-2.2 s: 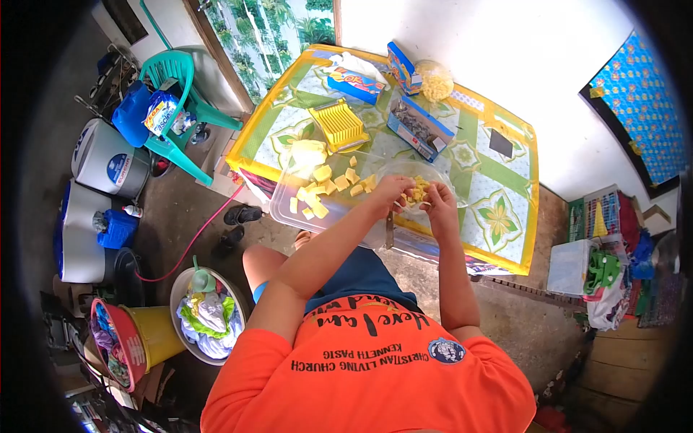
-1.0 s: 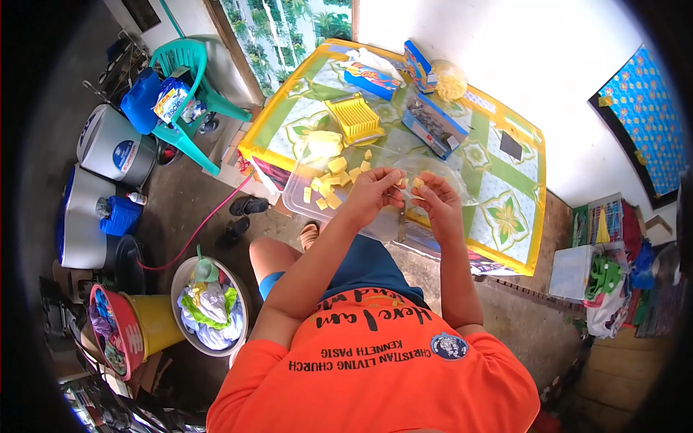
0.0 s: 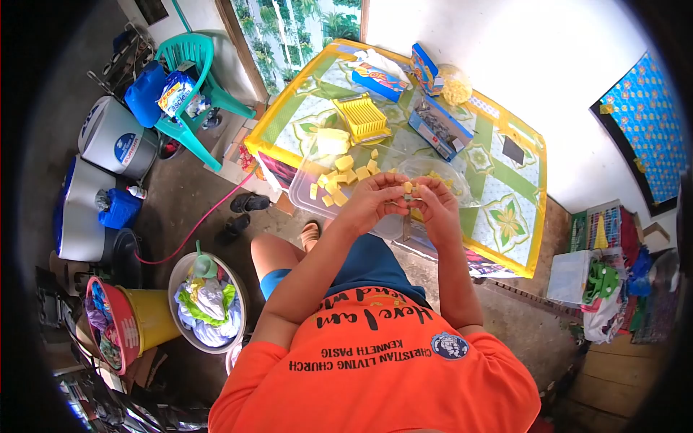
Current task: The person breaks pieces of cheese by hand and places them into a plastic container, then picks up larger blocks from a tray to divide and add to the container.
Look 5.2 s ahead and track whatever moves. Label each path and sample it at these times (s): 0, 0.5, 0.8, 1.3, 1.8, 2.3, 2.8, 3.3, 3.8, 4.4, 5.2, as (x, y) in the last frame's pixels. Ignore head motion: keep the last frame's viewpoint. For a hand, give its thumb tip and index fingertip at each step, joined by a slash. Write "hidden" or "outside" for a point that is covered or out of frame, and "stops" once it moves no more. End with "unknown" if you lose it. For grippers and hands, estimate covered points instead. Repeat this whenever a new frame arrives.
small yellow cheese piece: (408, 187) (408, 191) (401, 189) (406, 192) (404, 196) (403, 197) stops
left hand: (399, 186)/(405, 180) (400, 191)/(402, 178) (393, 188)/(395, 179) (395, 188)/(396, 181) (398, 194)/(400, 188) (398, 196)/(401, 193) (392, 191)/(397, 193) (396, 198)/(404, 190) (388, 195)/(394, 186) stops
right hand: (423, 189)/(418, 180) (413, 196)/(410, 183) (418, 192)/(414, 180) (407, 197)/(406, 189) (409, 200)/(402, 194) (411, 197)/(402, 194) (407, 195)/(402, 192) (444, 178)/(443, 177) (445, 183)/(446, 178) (405, 196)/(404, 189) (404, 196)/(400, 187)

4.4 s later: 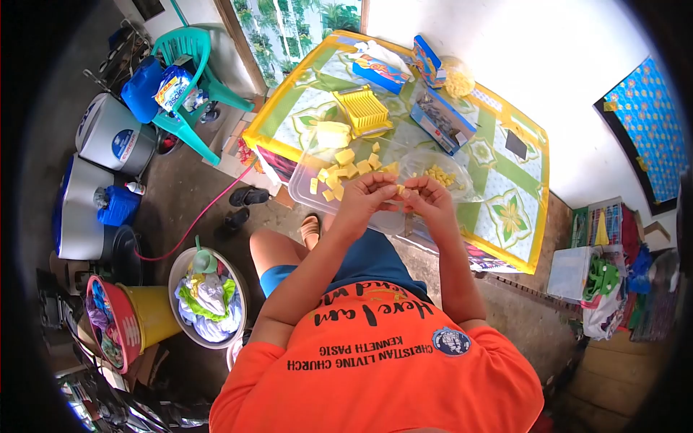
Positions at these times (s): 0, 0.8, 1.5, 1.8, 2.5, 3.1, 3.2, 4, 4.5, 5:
small yellow cheese piece: hidden hidden hidden hidden hidden hidden hidden (434, 171) (410, 183) (393, 191)
left hand: (392, 187)/(394, 178) (391, 192)/(395, 183) (393, 191)/(398, 186) (390, 190)/(393, 180) (396, 194)/(400, 197) (397, 193)/(402, 199) (396, 194)/(402, 201) (389, 193)/(396, 190) (388, 190)/(395, 190) (391, 194)/(392, 200)
right hand: (408, 192)/(407, 185) (408, 193)/(403, 183) (405, 192)/(402, 182) (401, 201)/(402, 184) (402, 205)/(406, 184) (401, 206)/(404, 186) (401, 207)/(403, 188) (438, 178)/(438, 170) (411, 192)/(409, 171) (394, 202)/(393, 178)

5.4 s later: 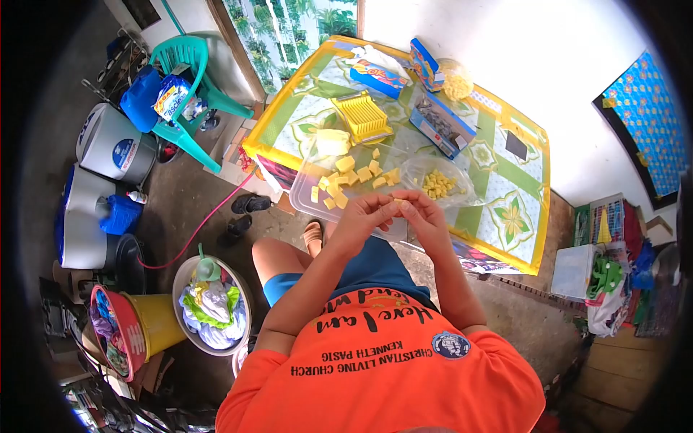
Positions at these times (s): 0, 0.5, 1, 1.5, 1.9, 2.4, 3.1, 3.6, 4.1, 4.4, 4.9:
small yellow cheese piece: (397, 200) (400, 200) (400, 202) (405, 205) (444, 179) hidden hidden hidden hidden hidden hidden
yellow cheese block: (379, 182) (379, 182) (379, 182) (379, 182) (379, 182) (379, 182) (379, 182) (379, 182) (377, 184) (374, 183) (365, 216)
left hand: (394, 205)/(398, 208) (392, 201)/(400, 205) (396, 210)/(399, 205) (394, 208)/(396, 218) (381, 201)/(385, 212) (382, 201)/(388, 206) (371, 201)/(377, 204) (346, 201)/(352, 205) (325, 208)/(331, 211) (322, 215)/(327, 217) (360, 223)/(360, 208)
right hand: (405, 206)/(396, 193) (415, 200)/(403, 193) (416, 203)/(412, 196) (413, 210)/(409, 200) (447, 185)/(447, 177) (427, 193)/(429, 195) (400, 210)/(405, 205) (392, 216)/(393, 205) (386, 192)/(380, 183) (380, 187)/(377, 178) (370, 225)/(364, 203)

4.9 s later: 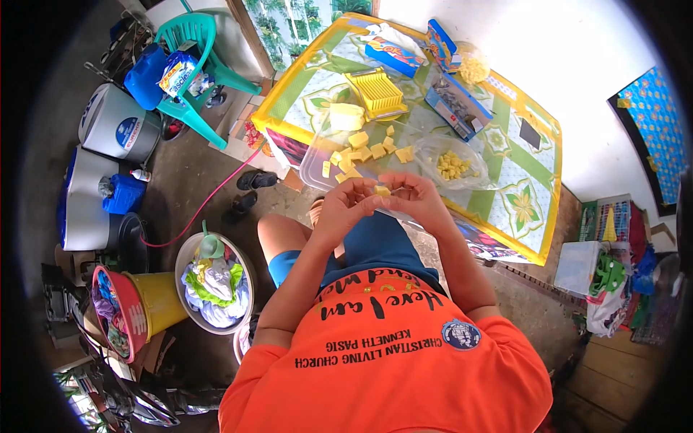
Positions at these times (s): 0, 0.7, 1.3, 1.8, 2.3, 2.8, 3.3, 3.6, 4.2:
yellow cheese block: (382, 192) (370, 191) (390, 193) (400, 193) (395, 192) (391, 195) (388, 192) (391, 193) (395, 190)
left hand: (376, 199)/(376, 184) (359, 187)/(370, 181) (377, 196)/(382, 197) (375, 194)/(389, 195) (369, 189)/(381, 192) (381, 193)/(391, 193) (369, 183)/(383, 186) (383, 193)/(390, 190) (373, 182)/(389, 188)
right hand: (386, 201)/(381, 178) (397, 183)/(391, 177) (391, 198)/(390, 189) (404, 195)/(401, 184) (400, 194)/(400, 185) (394, 197)/(396, 187) (397, 194)/(391, 183) (394, 199)/(391, 184) (403, 193)/(396, 181)

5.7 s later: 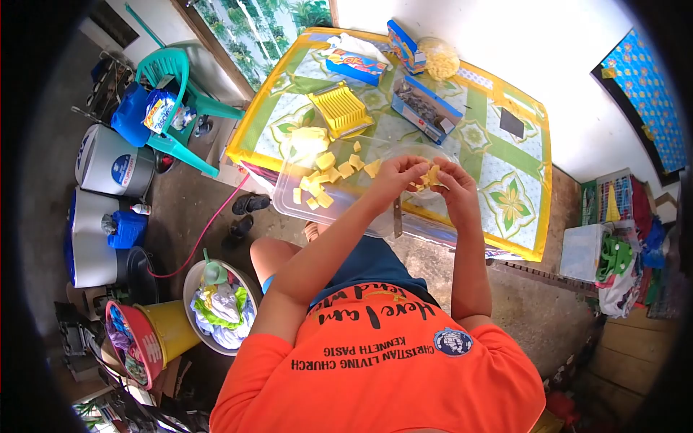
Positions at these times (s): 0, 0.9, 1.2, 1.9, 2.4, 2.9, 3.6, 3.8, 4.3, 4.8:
yellow cheese block: (430, 175) (420, 185) (418, 185) (413, 186) (409, 192) (407, 190) (440, 184) (446, 183) (416, 186) (374, 199)
left hand: (426, 167)/(428, 165) (407, 180)/(416, 179) (406, 181)/(413, 178) (402, 179)/(409, 182) (404, 190)/(404, 179) (404, 196)/(405, 197) (416, 180)/(417, 175) (423, 170)/(426, 164) (407, 184)/(408, 187) (364, 200)/(367, 200)
right hand: (441, 174)/(437, 161) (431, 183)/(424, 172) (430, 183)/(421, 176) (423, 186)/(417, 177) (419, 190)/(415, 184) (417, 193)/(416, 188) (452, 183)/(449, 175) (456, 185)/(454, 175) (423, 188)/(421, 178) (382, 206)/(376, 190)

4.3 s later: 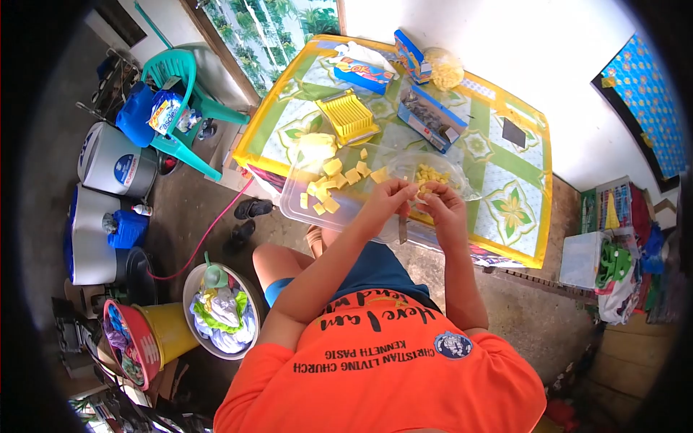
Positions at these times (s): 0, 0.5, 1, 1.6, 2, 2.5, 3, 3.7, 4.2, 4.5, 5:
yellow cheese block: (422, 193) (383, 204) (369, 209) (371, 211) stops
left hand: (414, 190)/(415, 193) (373, 205)/(375, 205) (357, 212)/(363, 214) (365, 214)/(369, 212) (369, 218)/(371, 209) (367, 216)/(371, 208) (365, 215)/(372, 212) stops
right hand: (429, 195)/(427, 185) (390, 211)/(385, 196) (382, 210)/(378, 200) (379, 215)/(375, 206) (379, 216)/(378, 207) (380, 218)/(378, 209) (378, 217)/(379, 210) (378, 215)/(381, 210) (376, 219)/(376, 211) stops

